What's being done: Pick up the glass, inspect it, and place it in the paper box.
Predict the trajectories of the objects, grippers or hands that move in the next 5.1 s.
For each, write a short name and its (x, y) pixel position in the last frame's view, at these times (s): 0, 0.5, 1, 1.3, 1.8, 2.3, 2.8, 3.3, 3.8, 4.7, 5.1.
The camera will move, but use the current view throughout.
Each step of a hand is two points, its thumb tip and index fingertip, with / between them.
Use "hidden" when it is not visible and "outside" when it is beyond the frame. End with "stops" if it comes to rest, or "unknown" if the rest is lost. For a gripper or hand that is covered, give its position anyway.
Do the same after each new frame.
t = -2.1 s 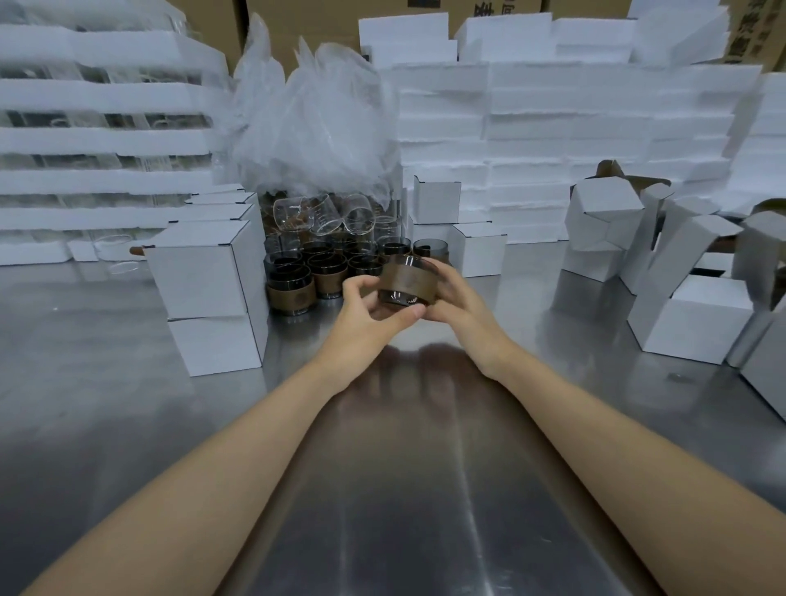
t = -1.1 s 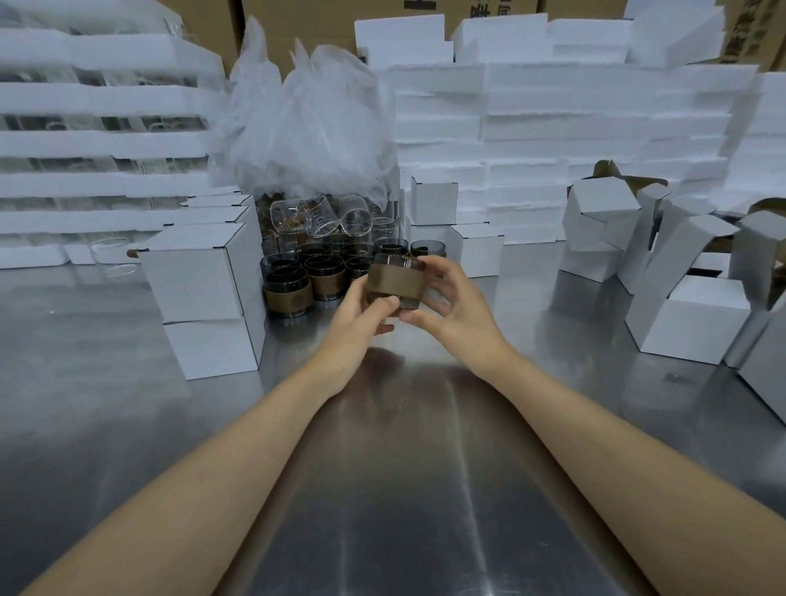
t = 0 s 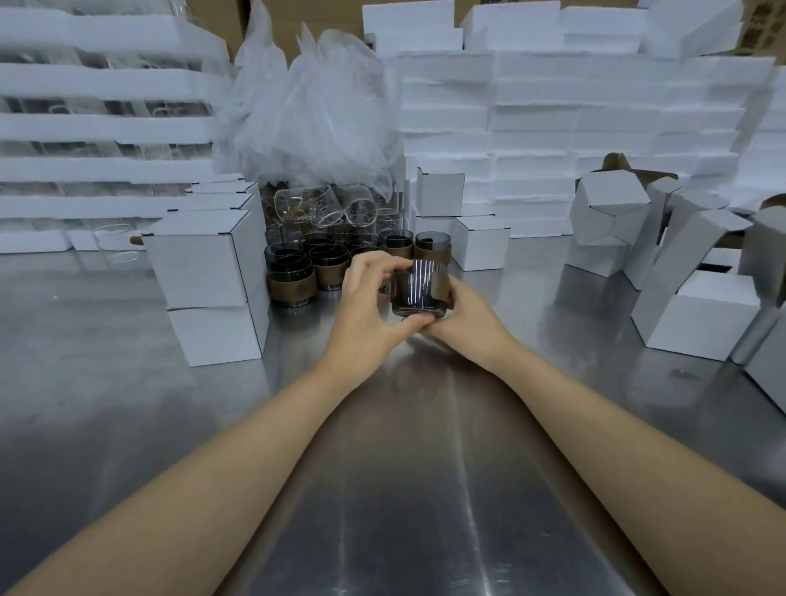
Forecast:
smoky glass with brown sleeve: (419, 288) (405, 272) (405, 273) (401, 279) (401, 279) (413, 282) (411, 268) (408, 274) (409, 284) (377, 269) (391, 278)
small white paper box: (695, 304) (695, 304) (695, 304) (695, 304) (695, 304) (695, 304) (695, 304) (695, 304) (695, 304) (458, 289) (435, 288)
left hand: (429, 316)/(413, 265) (390, 268)/(388, 253) (389, 274)/(393, 259) (413, 284)/(412, 271) (394, 283)/(392, 273) (414, 314)/(399, 257) (411, 297)/(395, 252) (409, 288)/(403, 274) (407, 289)/(404, 284) (363, 269)/(377, 275) (376, 271)/(391, 283)
right hand: (412, 322)/(413, 282) (407, 293)/(408, 298) (408, 295)/(418, 280) (403, 310)/(425, 262) (404, 300)/(419, 259) (410, 310)/(420, 257) (410, 303)/(429, 250) (418, 288)/(421, 262) (642, 255)/(701, 200) (506, 259)/(511, 257) (466, 254)/(468, 235)

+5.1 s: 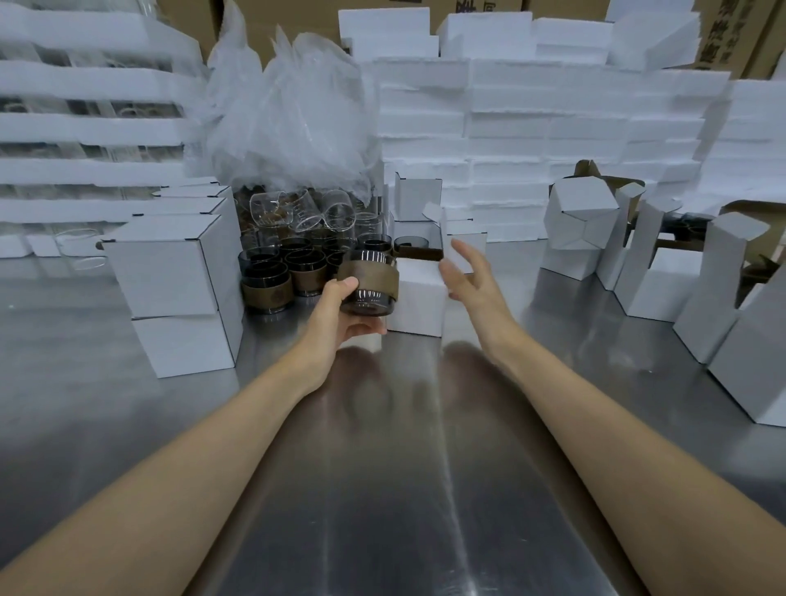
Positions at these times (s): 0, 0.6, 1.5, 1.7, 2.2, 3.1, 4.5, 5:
smoky glass with brown sleeve: (368, 284) (373, 283) (406, 255) (404, 244) (397, 254) (399, 290) hidden hidden
small white paper box: (415, 292) (415, 292) (406, 300) (405, 298) (404, 324) (402, 321) (395, 317) (401, 306)
left hand: (352, 277)/(369, 288) (366, 283)/(373, 283) (387, 281)/(351, 259) (383, 277)/(357, 260) (387, 285)/(372, 259) (392, 290)/(386, 265) (376, 286)/(385, 276) (365, 273)/(366, 257)
right hand: (442, 259)/(445, 241) (450, 270)/(454, 259) (394, 287)/(423, 261) (391, 270)/(416, 251) (398, 275)/(409, 245) (411, 293)/(395, 275) (399, 298)/(390, 284) (400, 303)/(400, 273)

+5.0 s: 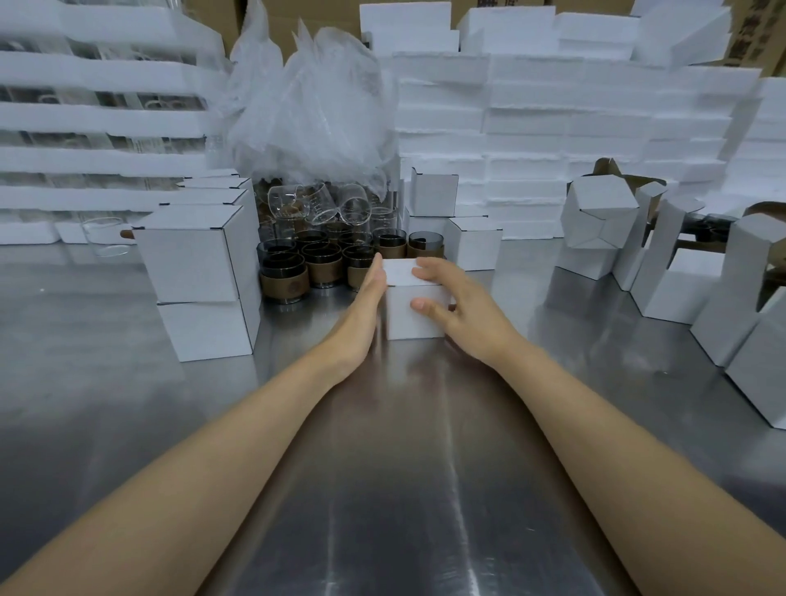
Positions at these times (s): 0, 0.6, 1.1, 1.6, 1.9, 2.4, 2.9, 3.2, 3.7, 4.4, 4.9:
small white paper box: (415, 300) (479, 261) stops
smoky glass with brown sleeve: (360, 264) (360, 264) (360, 264) (363, 269) (377, 287) (388, 278) (397, 281) (393, 280) (393, 276) (392, 273) (401, 273)
left hand: (381, 266)/(382, 250) (377, 264)/(405, 274) (348, 266)/(367, 266) (338, 273)/(344, 266) (369, 283)/(361, 266) (360, 260)/(391, 267) (376, 261)/(402, 266) (365, 266)/(396, 270) (365, 269)/(396, 273) (370, 261)/(386, 274) (389, 277)/(383, 259)
right hand: (414, 296)/(415, 267) (508, 270)/(500, 240) (403, 284)/(402, 244) (369, 282)/(377, 263) (371, 289)/(394, 285) (392, 303)/(407, 245) (383, 310)/(409, 250) (375, 310)/(403, 242) (377, 309)/(401, 240) (388, 305)/(403, 247) (396, 303)/(409, 265)

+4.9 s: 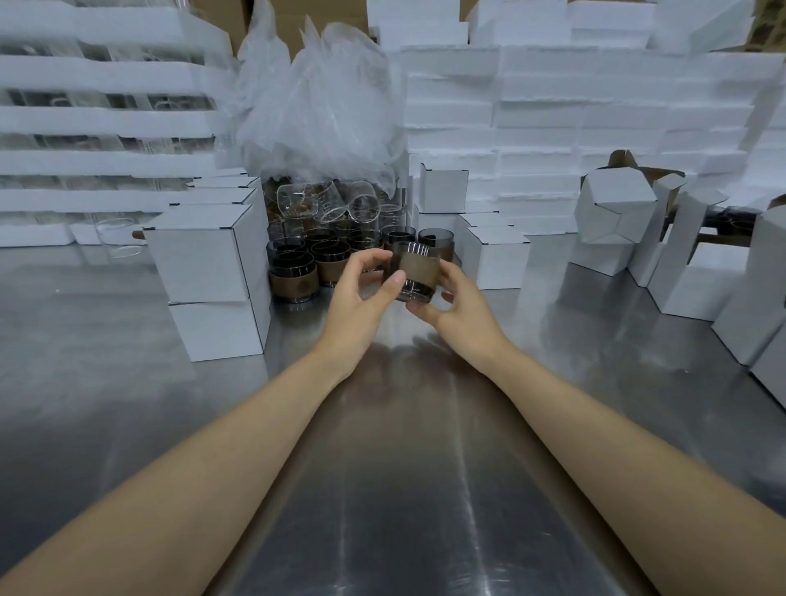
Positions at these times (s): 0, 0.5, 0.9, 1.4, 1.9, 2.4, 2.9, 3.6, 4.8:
smoky glass with brown sleeve: (413, 272) (418, 273) (407, 275) (404, 273) (427, 260) (409, 275) (400, 264) (408, 292) (403, 298)
left hand: (400, 276)/(393, 257) (409, 297)/(395, 267) (406, 305)/(388, 253) (395, 302)/(386, 252) (424, 296)/(404, 248) (423, 294)/(382, 236) (409, 270)/(402, 269) (428, 318)/(404, 279) (418, 316)/(389, 283)
right hand: (406, 302)/(419, 263) (418, 297)/(428, 247) (401, 304)/(418, 250) (399, 291)/(415, 249) (455, 247)/(402, 275) (436, 256)/(431, 295) (435, 267)/(428, 244) (419, 304)/(421, 271) (633, 262)/(658, 235)

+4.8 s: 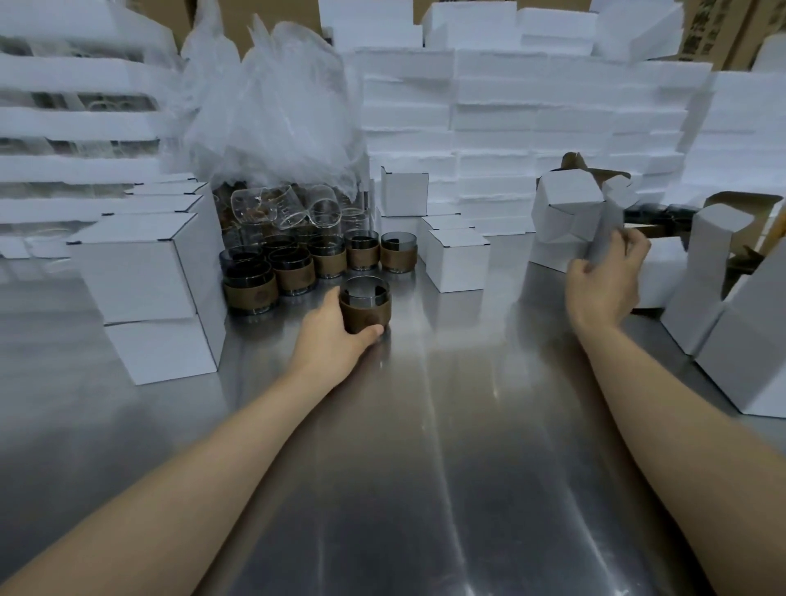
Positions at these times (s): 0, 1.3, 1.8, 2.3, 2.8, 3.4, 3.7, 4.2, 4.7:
smoky glass with brown sleeve: (365, 306) hidden hidden hidden (410, 256) (381, 224) (374, 275) (374, 291) hidden
small white paper box: (641, 268) (373, 326) (338, 313) (311, 303) (340, 298) (375, 310) (371, 318) stops
left hand: (382, 323)/(351, 290) (340, 297)/(336, 279) (280, 280)/(292, 263) (252, 290)/(267, 278) (313, 275)/(310, 266) (347, 283)/(341, 279) (337, 291)/(332, 286) (340, 278)/(333, 265) (345, 286)/(339, 268)
right hand: (586, 261)/(608, 234) (344, 300)/(394, 229) (417, 286)/(405, 263) (358, 308)/(352, 281) (415, 266)/(426, 250) (389, 240)/(409, 217) (375, 292)/(384, 262) (375, 295)/(373, 279) (393, 282)/(393, 249)

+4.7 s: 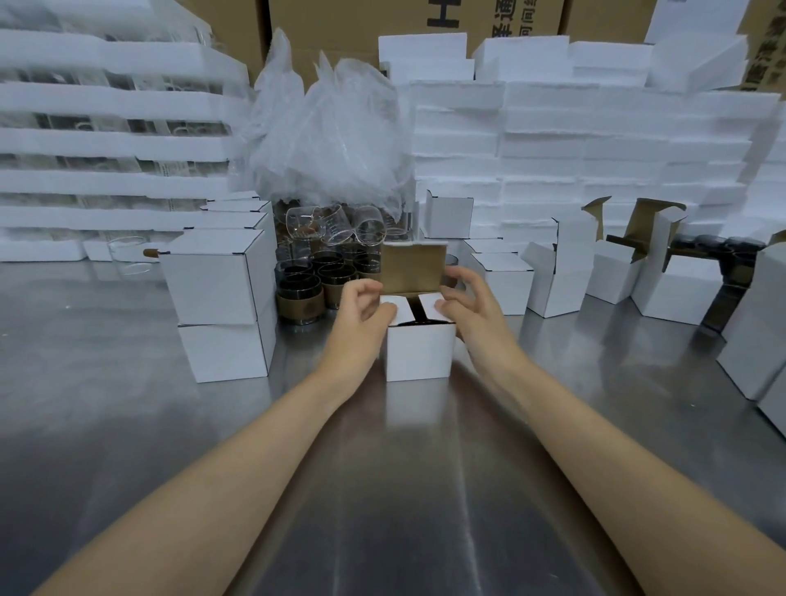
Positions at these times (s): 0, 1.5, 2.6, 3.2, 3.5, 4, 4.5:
small white paper box: (418, 338) (415, 315) (492, 226) stops
smoky glass with brown sleeve: (450, 263) (450, 263) (450, 263) (450, 263) (450, 263) (434, 271) (412, 320)
left hand: (390, 304)/(387, 286) (377, 283)/(382, 280) (370, 288)/(399, 304) (363, 310)/(375, 300) (365, 319)/(375, 301) (373, 318)/(393, 311) (401, 299)/(393, 283)
right hand: (436, 302)/(438, 271) (415, 329)/(428, 288) (499, 239)/(504, 253) (436, 321)/(429, 326) (431, 316)/(433, 321) (436, 284)/(447, 267) (428, 312)/(434, 319)

